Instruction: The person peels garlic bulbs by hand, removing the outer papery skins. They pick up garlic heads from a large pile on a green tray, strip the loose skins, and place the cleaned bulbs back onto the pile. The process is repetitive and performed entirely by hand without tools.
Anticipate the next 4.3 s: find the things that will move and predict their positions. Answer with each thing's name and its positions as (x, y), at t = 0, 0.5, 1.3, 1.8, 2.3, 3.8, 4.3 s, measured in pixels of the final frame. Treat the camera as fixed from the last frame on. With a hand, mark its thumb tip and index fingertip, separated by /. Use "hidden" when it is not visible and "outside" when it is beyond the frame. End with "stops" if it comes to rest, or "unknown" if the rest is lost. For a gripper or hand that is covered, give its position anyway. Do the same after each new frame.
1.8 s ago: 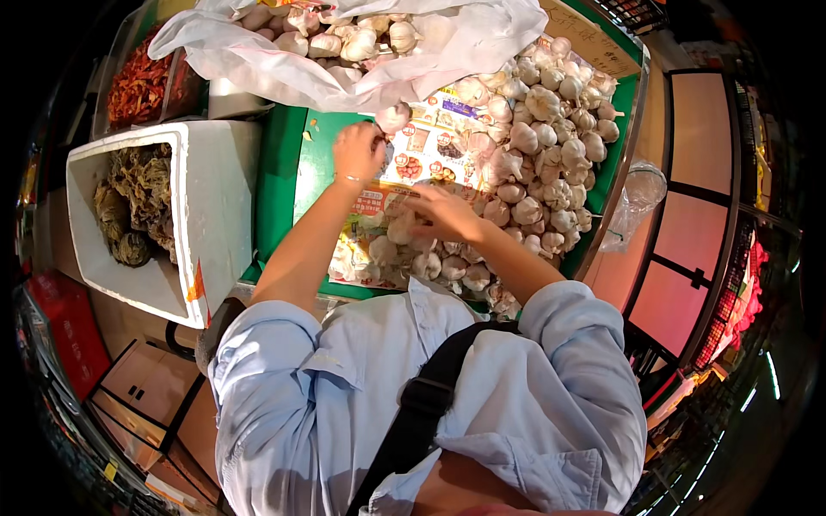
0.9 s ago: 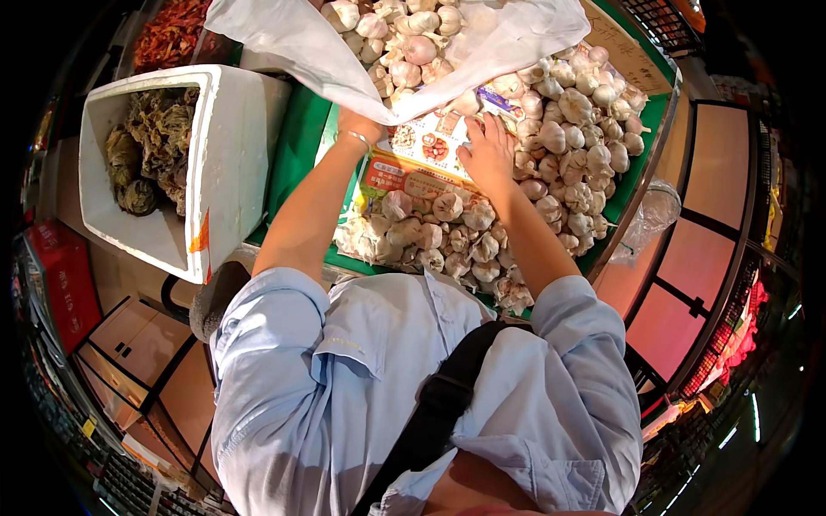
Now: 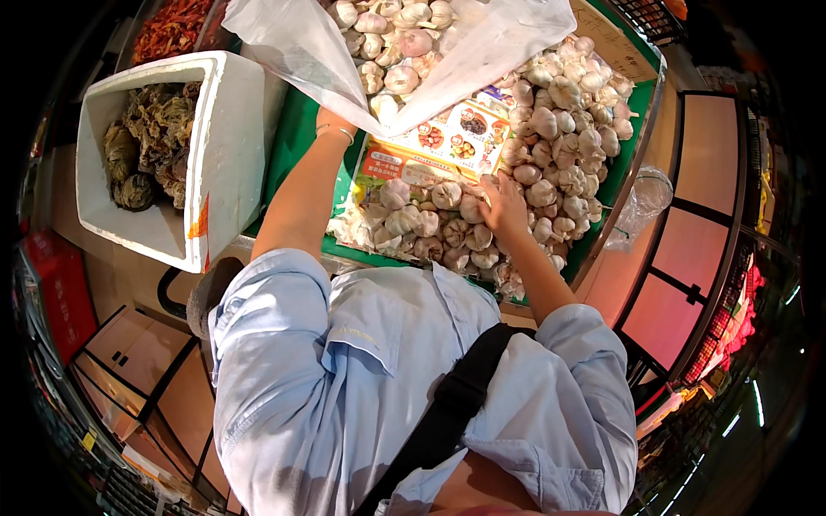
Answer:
white garlic bulb: (395, 193) (395, 193) (398, 191) (419, 226) hidden (405, 137) hidden
white garlic bulb: (474, 208) (474, 208) (479, 196) (492, 191) (471, 216) (422, 92) hidden
left hand: (353, 100)/(345, 93) (345, 114)/(341, 109) (399, 200)/(403, 179) (425, 200)/(441, 191) (467, 229)/(465, 191) (398, 103)/(412, 109) (424, 95)/(413, 72)
right hand: (482, 202)/(484, 180) (484, 205)/(484, 185) (484, 205)/(480, 182) (501, 201)/(475, 198) (482, 211)/(469, 195) (459, 201)/(449, 192) (460, 222)/(466, 197)

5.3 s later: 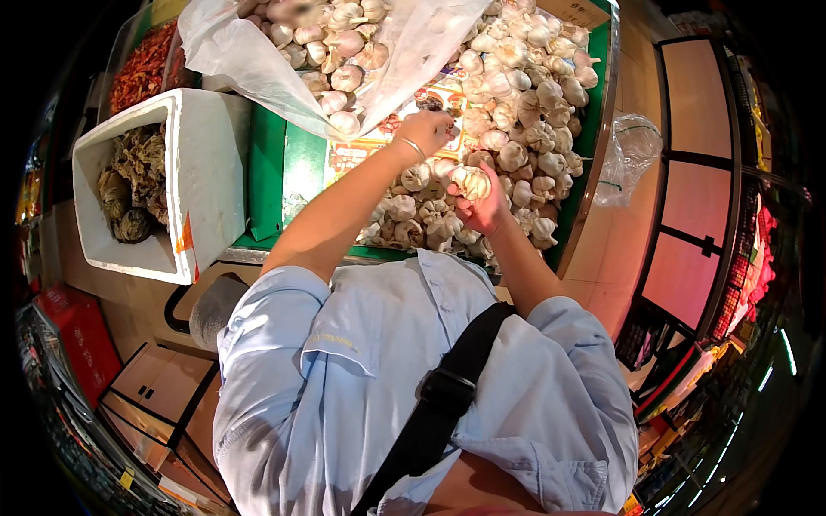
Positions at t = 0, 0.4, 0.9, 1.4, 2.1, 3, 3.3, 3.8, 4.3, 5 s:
white garlic bulb: (472, 183) (490, 182) (467, 187) (461, 211) (450, 202) hidden hidden hidden hidden hidden
white garlic bulb: hidden hidden hidden (442, 178) (414, 207) hidden hidden hidden hidden hidden
white garlic bulb: hidden hidden hidden hidden hidden (411, 174) (419, 177) (462, 206) (455, 231) (467, 234)
white garlic bulb: hidden hidden hidden hidden hidden hidden hidden (378, 202) (435, 192) (465, 213)
left hand: (440, 133)/(445, 120) (444, 196)/(451, 176) (435, 197)/(439, 163) (447, 198)/(436, 163) (432, 190)/(436, 182) (417, 173)/(416, 153) (426, 192)/(425, 161) (379, 222)/(379, 189) (437, 200)/(436, 174) (461, 182)/(466, 177)
right hand: (483, 163)/(456, 172) (510, 170)/(476, 170) (491, 174)/(459, 169) (458, 177)/(438, 183) (454, 172)/(439, 179) (443, 189)/(438, 190) (448, 190)/(443, 186) (465, 185)/(453, 184) (444, 202)/(434, 181) (457, 226)/(463, 192)

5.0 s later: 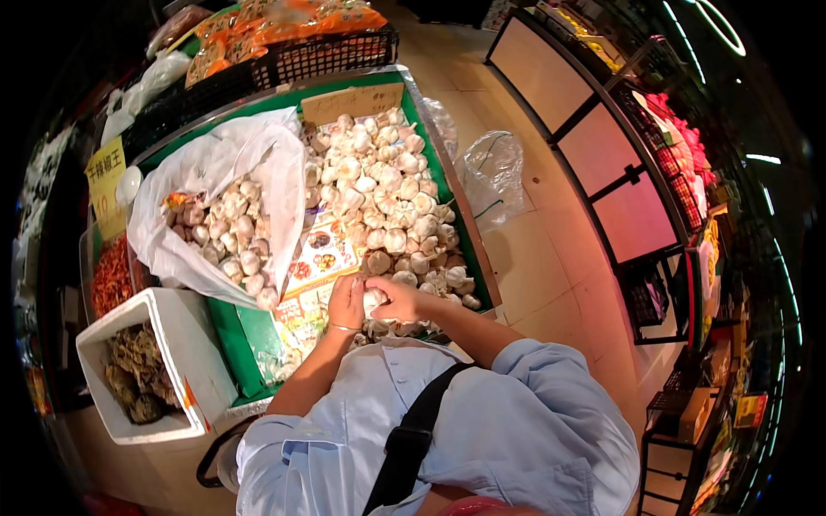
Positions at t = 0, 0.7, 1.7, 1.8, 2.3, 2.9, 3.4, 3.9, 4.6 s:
white garlic bulb: (386, 315) (393, 311) (367, 304) hidden hidden hidden hidden hidden hidden
white garlic bulb: (374, 301) (373, 279) (364, 337) (362, 329) hidden hidden hidden hidden hidden
white garlic bulb: hidden hidden hidden hidden (338, 324) (345, 307) (388, 318) (378, 330) (387, 317)
white garlic bulb: hidden hidden hidden hidden hidden (290, 284) (304, 309) (368, 304) (373, 297)
left hand: (357, 280)/(361, 275) (365, 284)/(363, 268) (360, 309)/(362, 290) (356, 298)/(358, 285) (281, 265)/(284, 263) (358, 316)/(347, 299) (310, 323)/(299, 304) (367, 317)/(358, 293) (341, 309)/(338, 304)
right hand: (373, 312)/(366, 287) (372, 294)/(373, 273) (365, 278)/(362, 283) (357, 286)/(354, 285) (383, 286)/(382, 287) (374, 301)/(372, 304) (385, 304)/(381, 310) (367, 305)/(360, 306) (385, 289)/(363, 298)

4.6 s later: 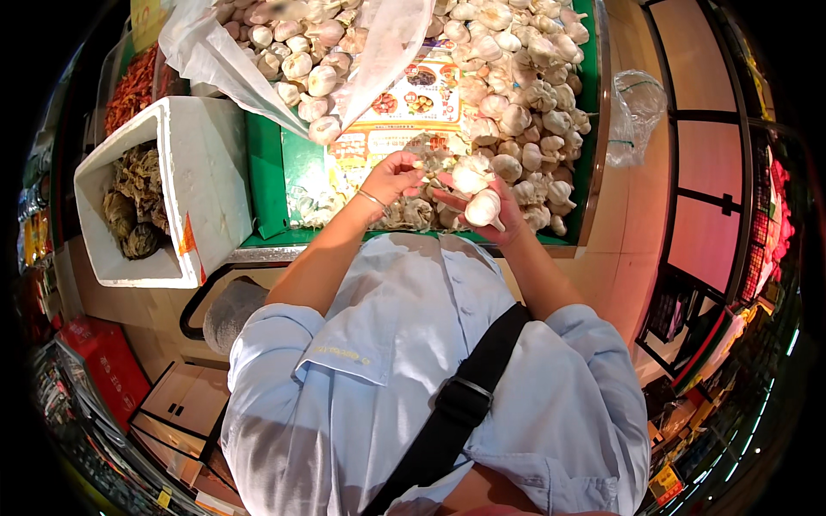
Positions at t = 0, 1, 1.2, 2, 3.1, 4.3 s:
left hand: (420, 169)/(419, 162) (393, 195)/(385, 185) (382, 198)/(378, 187) (375, 177)/(375, 180) (403, 199)/(402, 189) (382, 192)/(385, 187)

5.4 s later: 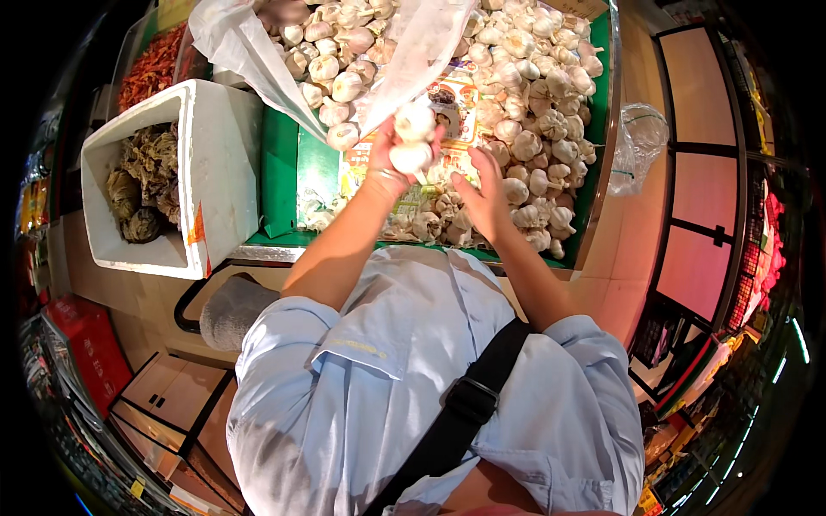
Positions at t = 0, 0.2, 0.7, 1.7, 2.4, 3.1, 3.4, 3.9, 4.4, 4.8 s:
white garlic bulb: (410, 157) (306, 27) hidden hidden hidden hidden hidden hidden hidden hidden
white garlic bulb: hidden hidden hidden hidden (457, 206) (470, 219) (473, 222) (478, 228) (490, 233) (497, 244)
white garlic bulb: hidden hidden hidden hidden hidden (407, 204) (428, 189) (465, 192) (488, 203) (499, 209)
left hand: (388, 115)/(421, 109) (282, 41)/(309, 32) (403, 221)/(406, 211) (386, 202)/(386, 188) (458, 209)/(456, 185) (413, 193)/(404, 193) (431, 189)/(431, 174) (455, 170)/(462, 171) (404, 199)/(408, 186) (404, 173)/(406, 172)
right hand: (455, 178)/(471, 150) (465, 181)/(472, 166) (472, 192)/(471, 186) (474, 192)/(465, 192) (464, 192)/(452, 194) (466, 200)/(462, 194) (443, 203)/(440, 192) (493, 189)/(469, 192) (508, 197)/(487, 200) (518, 205)/(486, 207)

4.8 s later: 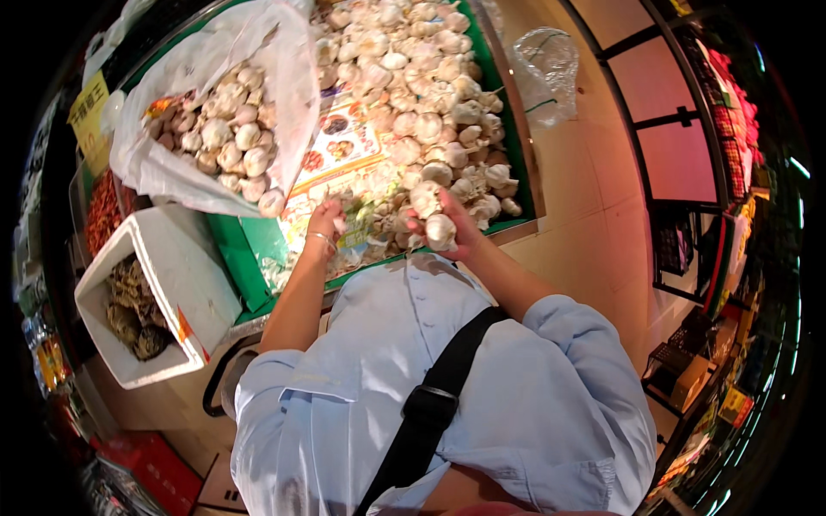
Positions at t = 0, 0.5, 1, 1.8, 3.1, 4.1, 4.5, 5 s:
white garlic bulb: (440, 231) (442, 219) (443, 217) (443, 216) (445, 215) (423, 215) (406, 222) hidden
white garlic bulb: (426, 199) (427, 186) (428, 183) (427, 184) (429, 181) (407, 183) (377, 189) (384, 189)
small garlic bulb: hidden hidden hidden hidden hidden (357, 225) (371, 221) (387, 216)
left hand: (339, 207)/(341, 205) (335, 193)/(334, 197) (367, 208)/(364, 199) (368, 213)/(369, 208) (359, 228)/(359, 227) (350, 198)/(371, 192) (376, 191)/(387, 185) (368, 189)/(374, 190)
right hand: (443, 186)/(413, 202) (447, 174)/(413, 190) (446, 173)/(414, 191) (444, 173)/(414, 188) (445, 172)/(413, 192) (422, 171)/(398, 184) (380, 185)/(376, 186) (387, 183)/(375, 190)

